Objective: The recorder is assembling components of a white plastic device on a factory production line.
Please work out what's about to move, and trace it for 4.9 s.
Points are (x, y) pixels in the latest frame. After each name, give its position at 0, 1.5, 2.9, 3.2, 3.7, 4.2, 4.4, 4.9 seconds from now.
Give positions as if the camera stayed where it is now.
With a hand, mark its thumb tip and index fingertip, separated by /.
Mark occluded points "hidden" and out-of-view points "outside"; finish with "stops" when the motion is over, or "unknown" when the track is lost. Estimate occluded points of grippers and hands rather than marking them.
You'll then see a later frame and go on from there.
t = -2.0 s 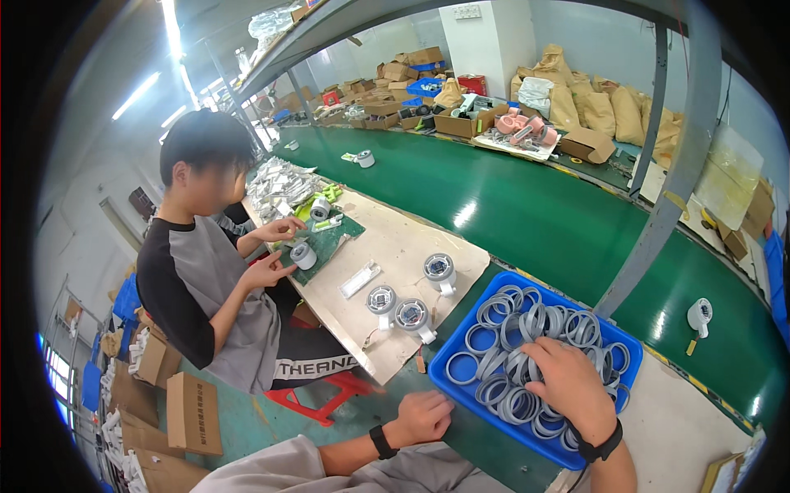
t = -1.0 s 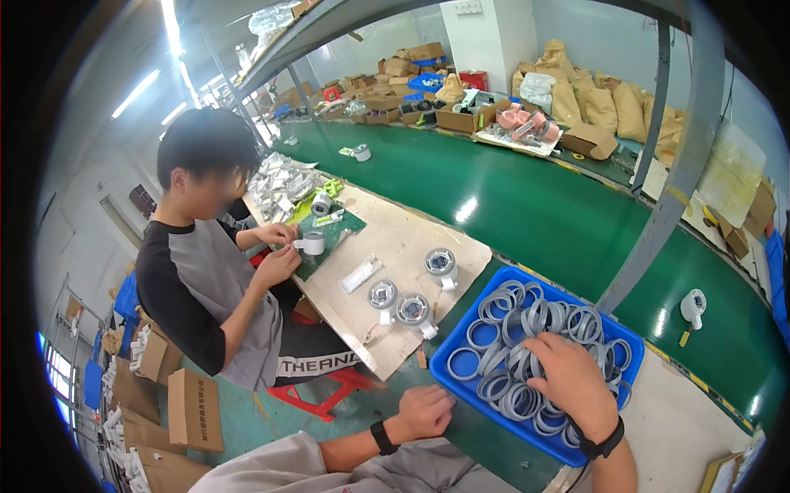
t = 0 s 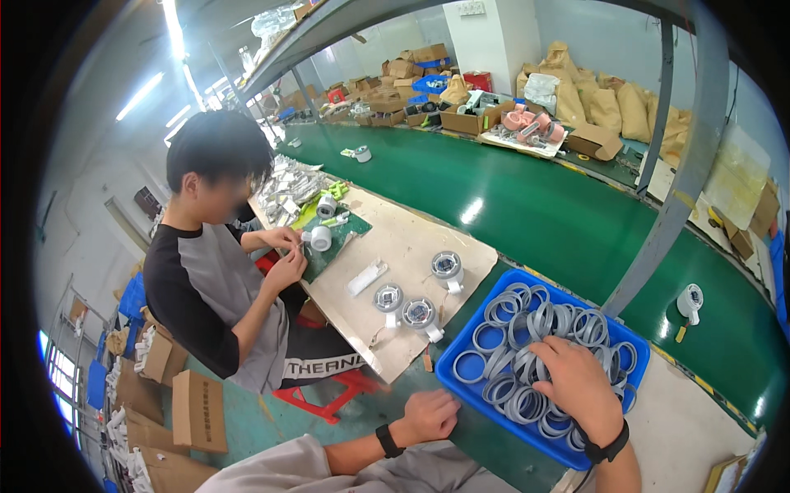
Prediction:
white round device housing with circuit board: (690, 299) (690, 299) (533, 430) (501, 444) (500, 458) (500, 464) (500, 461) (496, 449)
gray plastic ring: hidden (704, 320) (559, 421) (518, 434) (522, 446) (517, 449) (516, 448) (533, 432)
left hand: (451, 409)/(454, 406) (441, 410)/(446, 406) (485, 442)/(488, 399) (502, 492)/(513, 400) (499, 483)/(526, 407) (507, 484)/(524, 412) (509, 482)/(522, 412) (507, 474)/(516, 407)
right hand: (538, 389)/(537, 350) (685, 344)/(704, 295) (538, 455)/(547, 398) (494, 459)/(512, 407) (493, 465)/(514, 419) (490, 467)/(511, 421) (495, 465)/(511, 422) (505, 454)/(519, 401)

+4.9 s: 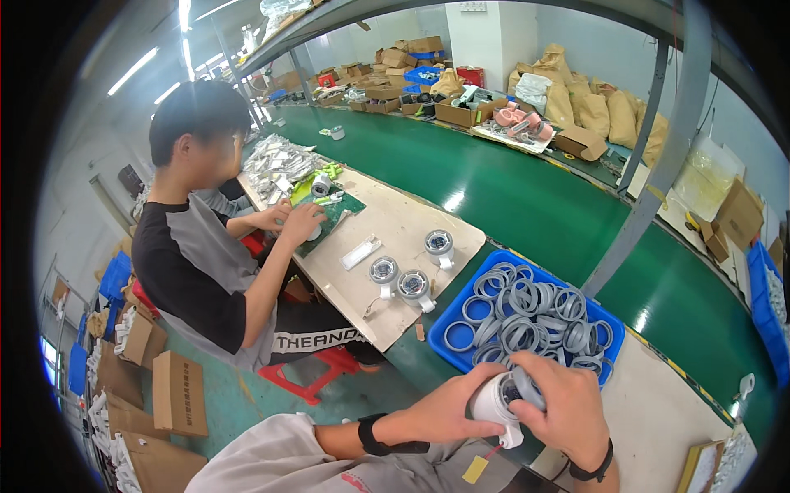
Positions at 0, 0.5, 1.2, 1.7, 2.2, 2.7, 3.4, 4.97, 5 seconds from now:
white round device housing with circuit board: (496, 401) (478, 365) (474, 351) (471, 357) (487, 370) (510, 406) (400, 328) (397, 298) (397, 298)
gray plastic ring: (527, 387) (562, 343) (551, 357) (543, 365) (505, 370) (521, 408) (401, 325) (397, 296) (397, 296)
left hand: (503, 432)/(508, 369) (477, 408)/(472, 331) (479, 395)/(460, 312) (485, 403)/(460, 320) (500, 389)/(475, 334) (507, 418)/(520, 379) (407, 347)/(401, 311) (454, 379)/(455, 376) (454, 379)/(455, 376)
right hand: (503, 410)/(514, 358) (564, 382)/(557, 303) (512, 417)/(546, 336) (495, 422)/(534, 349) (475, 408)/(494, 354) (508, 369)/(495, 341) (543, 363)/(558, 300) (520, 365)/(517, 322) (520, 366)/(517, 323)

